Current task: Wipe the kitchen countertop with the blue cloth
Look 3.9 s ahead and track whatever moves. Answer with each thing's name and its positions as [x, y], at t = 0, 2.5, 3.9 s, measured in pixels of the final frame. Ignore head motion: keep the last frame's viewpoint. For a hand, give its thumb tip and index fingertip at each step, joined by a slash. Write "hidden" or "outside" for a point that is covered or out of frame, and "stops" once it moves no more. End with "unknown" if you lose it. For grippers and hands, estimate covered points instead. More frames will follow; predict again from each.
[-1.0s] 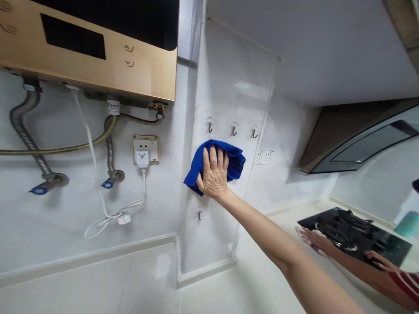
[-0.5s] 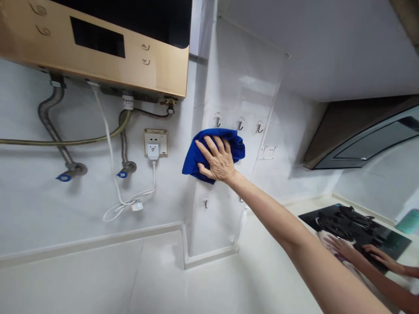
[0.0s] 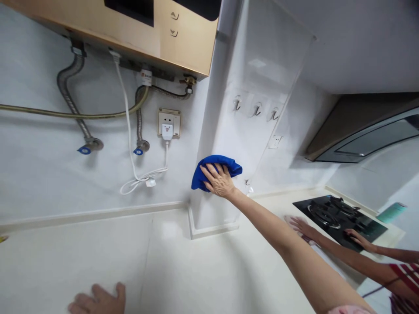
blue cloth: [216, 172] [188, 288] [203, 204]
left hand: [118, 286]/[95, 286] [174, 259]/[189, 249] [209, 208]/[198, 195]
right hand: [205, 182]/[199, 169] [254, 310]/[247, 298] outside/[256, 312]

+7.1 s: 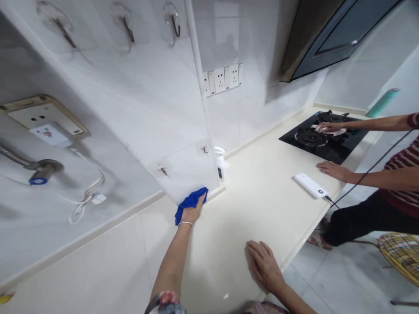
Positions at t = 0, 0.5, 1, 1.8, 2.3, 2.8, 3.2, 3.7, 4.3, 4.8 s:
blue cloth: [191, 203] [202, 191] [203, 172] [190, 219] [152, 246] [194, 282] [177, 283] [139, 277] [156, 235] [172, 194]
left hand: [202, 202]/[204, 192] [210, 196]/[214, 183] [209, 175]/[215, 162] [184, 208]/[187, 204] [148, 241]/[161, 226] [188, 275]/[192, 268] [161, 278]/[171, 274] [121, 275]/[120, 267] [145, 231]/[155, 231] [173, 190]/[171, 190]
right hand: [257, 260]/[245, 247] [256, 261]/[245, 248] [255, 260]/[245, 249] [254, 259]/[246, 250] [255, 260]/[250, 250] [192, 268]/[189, 269] [174, 268]/[178, 262] [227, 250]/[231, 236] [253, 272]/[242, 256] [253, 287]/[241, 265]

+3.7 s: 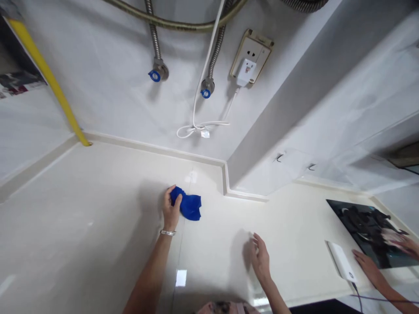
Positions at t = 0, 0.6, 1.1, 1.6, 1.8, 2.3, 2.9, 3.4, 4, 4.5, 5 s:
blue cloth: [187, 204] [205, 185] [221, 165] [220, 175] [221, 188] [221, 180] [221, 177] [221, 167] [221, 186] [222, 189] [220, 173]
left hand: [181, 193]/[175, 185] [202, 176]/[203, 182] [226, 163]/[221, 161] [225, 173]/[224, 170] [226, 188]/[225, 184] [222, 178]/[221, 174] [224, 177]/[222, 173] [225, 164]/[223, 162] [225, 184]/[225, 183] [227, 185]/[224, 184] [226, 167]/[224, 166]
right hand: [252, 243]/[254, 235] [258, 276]/[257, 257] [250, 286]/[253, 263] [250, 281]/[253, 260] [255, 274]/[257, 256] [268, 261]/[262, 251] [271, 227]/[274, 221] stops

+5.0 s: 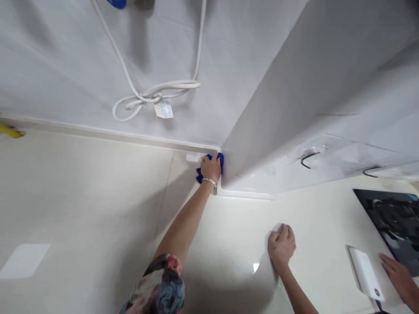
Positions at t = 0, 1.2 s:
blue cloth: [211, 166] [208, 191]
left hand: [218, 158]/[216, 155] [218, 188]/[217, 183]

